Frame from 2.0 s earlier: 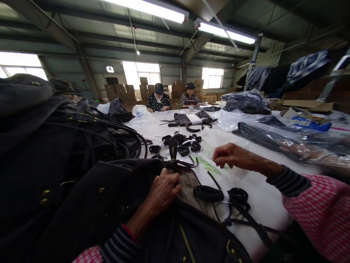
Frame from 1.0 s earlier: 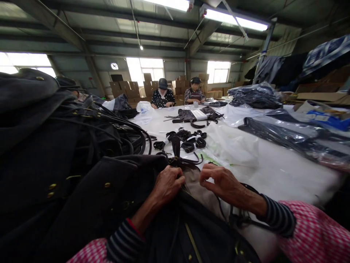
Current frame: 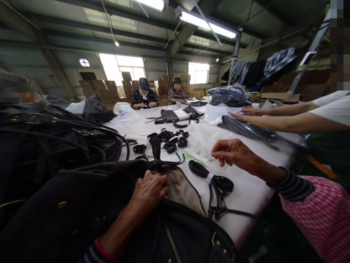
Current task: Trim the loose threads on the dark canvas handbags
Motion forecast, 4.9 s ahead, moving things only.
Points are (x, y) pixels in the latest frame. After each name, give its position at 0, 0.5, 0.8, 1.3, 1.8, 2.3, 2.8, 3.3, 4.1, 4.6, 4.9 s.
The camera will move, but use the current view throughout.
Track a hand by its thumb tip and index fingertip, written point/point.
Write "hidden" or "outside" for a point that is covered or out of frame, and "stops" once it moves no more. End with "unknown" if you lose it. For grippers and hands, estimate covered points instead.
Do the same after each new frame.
dark canvas handbag with beige lining: (170, 223) (172, 225) (171, 227) (174, 226) (174, 226) (172, 228) (173, 225) (173, 224) (172, 226) (171, 227) (169, 230)
left hand: (165, 188)/(165, 190) (165, 188)/(169, 187) (166, 190)/(167, 191) (170, 189)/(172, 184) (172, 187)/(171, 189) (168, 185)/(174, 187) (171, 185)/(175, 182) (170, 185)/(173, 186) (168, 182)/(173, 181) (169, 187)/(174, 185) (171, 187)/(173, 186)
right hand: (212, 156)/(214, 158) (227, 194)/(229, 200) (226, 204)/(219, 207) (192, 180)/(197, 183) (183, 180)/(184, 182) (186, 186)/(176, 175) (181, 181)/(173, 168) (179, 183)/(170, 165) (191, 189)/(193, 194) (182, 183)/(181, 185) (185, 185)/(182, 188)

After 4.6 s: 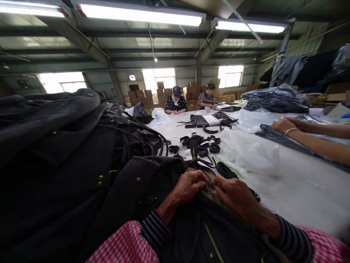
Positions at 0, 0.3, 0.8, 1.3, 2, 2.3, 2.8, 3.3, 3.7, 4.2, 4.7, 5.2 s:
dark canvas handbag with beige lining: (206, 223) (204, 225) (206, 225) (205, 227) (207, 232) (207, 222) (206, 228) stops
left hand: (205, 185)/(209, 185) (206, 186)/(208, 185) (204, 191)/(198, 194) (204, 194)/(201, 189) (203, 192)/(204, 195) (202, 195)/(209, 190) (199, 189)/(201, 189) (200, 185)/(201, 187) (199, 185)/(201, 187) (198, 183)/(199, 186) (199, 184)/(200, 186) (194, 187)/(198, 186)
right hand: (217, 185)/(215, 187) (219, 188)/(216, 191) (225, 202)/(224, 207) (224, 198)/(222, 202) (225, 197)/(222, 200) (222, 198)/(222, 203) (217, 194)/(218, 197) (216, 194)/(216, 197) (214, 193)/(213, 195) (215, 195)/(216, 199) (213, 194)/(211, 196) (209, 191)/(201, 184)

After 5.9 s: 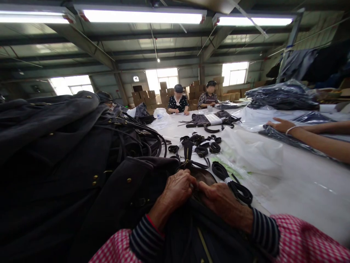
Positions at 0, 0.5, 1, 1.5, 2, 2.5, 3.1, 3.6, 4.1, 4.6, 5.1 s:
dark canvas handbag with beige lining: (200, 226) (201, 230) (201, 229) (200, 230) (201, 226) (200, 223) (200, 220) (200, 223) (200, 223) (203, 219) (202, 219)
left hand: (189, 187)/(196, 189) (190, 188)/(195, 189) (189, 187)/(195, 187) (191, 188)/(196, 188) (196, 178)/(195, 179) (200, 180)/(199, 179) (199, 173)/(197, 177) (199, 174)/(198, 178) (199, 176)/(197, 179) (200, 175)/(201, 177) (182, 194)/(197, 194)
right hand: (204, 194)/(199, 189) (204, 192)/(201, 188) (202, 192)/(200, 188) (200, 191)/(199, 186) (215, 184)/(216, 191) (200, 170)/(205, 175) (201, 167)/(204, 175) (199, 172)/(200, 176) (198, 174)/(201, 178) (208, 170)/(207, 173) (230, 171)/(231, 171)

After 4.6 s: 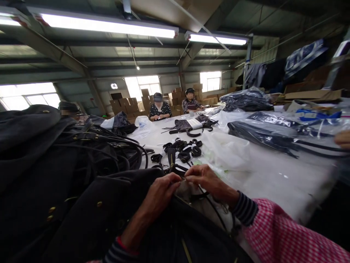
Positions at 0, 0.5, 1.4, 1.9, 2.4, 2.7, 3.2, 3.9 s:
dark canvas handbag with beige lining: (186, 230) (185, 230) (183, 217) (180, 204) (175, 196) (176, 197) (178, 205) (189, 214)
coiled black strap with white wrap: (209, 180) (212, 180) (187, 168) hidden hidden hidden hidden hidden
left hand: (181, 184)/(182, 186) (164, 208)/(179, 204) (176, 196)/(183, 193) (182, 160)/(180, 157) (175, 157)/(169, 152) (169, 157)/(164, 151) (168, 159)/(165, 155) (236, 234)/(234, 221)
right hand: (189, 177)/(189, 180) (210, 174)/(211, 174) (183, 193)/(186, 195) (193, 182)/(192, 184) (182, 164)/(177, 161) (182, 158)/(176, 159) (215, 185)/(208, 189) (242, 221)/(240, 224)

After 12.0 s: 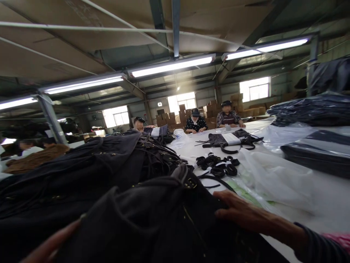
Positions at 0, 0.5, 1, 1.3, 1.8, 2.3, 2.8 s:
dark canvas handbag with brass buckles: (178, 223) (206, 226) (204, 217) (205, 214) (208, 214) (209, 217) (211, 216)
right hand: (219, 215)/(211, 204) (237, 221)/(227, 209) unknown

